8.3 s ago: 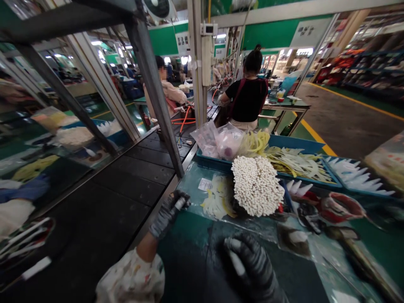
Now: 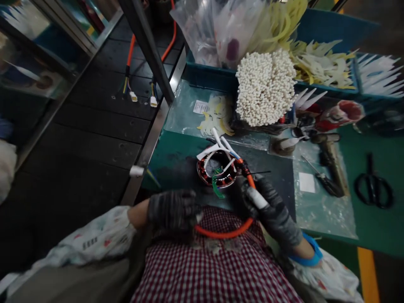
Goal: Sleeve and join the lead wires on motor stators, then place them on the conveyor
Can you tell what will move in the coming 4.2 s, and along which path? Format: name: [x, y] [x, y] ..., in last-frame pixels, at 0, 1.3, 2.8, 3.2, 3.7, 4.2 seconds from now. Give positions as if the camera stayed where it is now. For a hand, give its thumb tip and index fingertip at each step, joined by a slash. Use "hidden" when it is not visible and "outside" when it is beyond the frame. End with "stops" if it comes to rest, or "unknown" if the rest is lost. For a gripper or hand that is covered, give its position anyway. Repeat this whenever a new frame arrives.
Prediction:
motor stator with orange cable and white sleeves: [217, 168] [208, 173] [202, 173] [200, 173] [202, 173] [205, 173]
right hand: [244, 190]/[240, 179] [218, 175]/[215, 183] [251, 165]/[233, 157] [235, 174]/[231, 161] [222, 183]/[224, 172] [254, 162]/[239, 164]

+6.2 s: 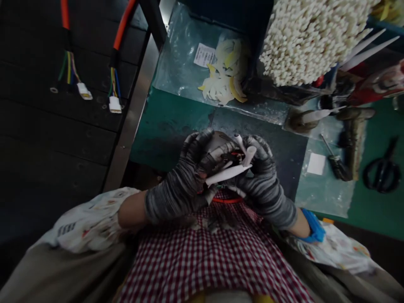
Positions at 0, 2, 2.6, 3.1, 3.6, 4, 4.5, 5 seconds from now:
motor stator with orange cable and white sleeves: [224, 157] [216, 134] [217, 135] stops
thin white tie: hidden hidden hidden [247, 163] [231, 147] [221, 138] [234, 149] [234, 148]
right hand: [222, 175]/[240, 143] [243, 133]/[237, 127] [305, 88]/[312, 87] [293, 169]/[287, 166] unknown

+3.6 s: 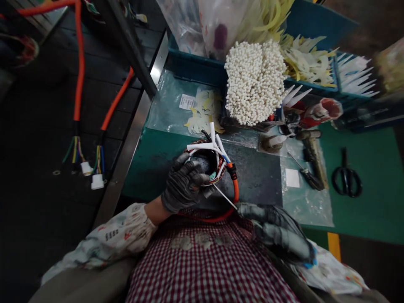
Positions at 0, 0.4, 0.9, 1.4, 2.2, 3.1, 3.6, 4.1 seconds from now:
motor stator with orange cable and white sleeves: [206, 164] [204, 166] [203, 167] [205, 165] [202, 162] stops
thin white tie: [216, 173] [208, 165] [218, 175] [219, 173] hidden hidden hidden hidden
thin white tie: hidden hidden hidden hidden hidden hidden [220, 182] [211, 192]
left hand: [211, 185]/[208, 179] [211, 183]/[211, 180] [212, 184]/[209, 179] [214, 184]/[213, 176] [189, 175]/[204, 175] [203, 175]/[196, 175] [204, 177]/[198, 175] [204, 182]/[199, 175]

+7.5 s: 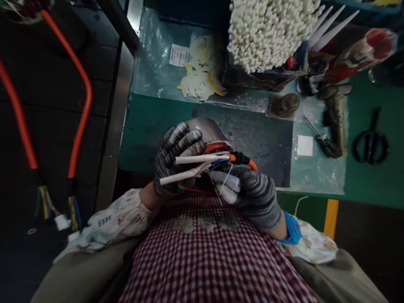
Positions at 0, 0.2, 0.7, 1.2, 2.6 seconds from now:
motor stator with orange cable and white sleeves: [203, 151] [206, 149] [230, 134] [235, 128] [225, 134]
white cone-tipped glue applicator: [226, 179] [229, 178] [252, 161] [261, 144] [304, 98]
thin white tie: [225, 179] [227, 177] [251, 145] hidden [256, 157]
thin white tie: [217, 193] [218, 191] [236, 178] [242, 171] [224, 186]
left hand: [198, 170]/[203, 146] [199, 174]/[207, 142] [251, 124]/[242, 119] [262, 104]/[244, 110] [236, 156]/[221, 105]
right hand: [218, 180]/[213, 173] [223, 179]/[218, 169] [240, 162]/[239, 159] [246, 146]/[247, 140] [317, 166]/[308, 153]

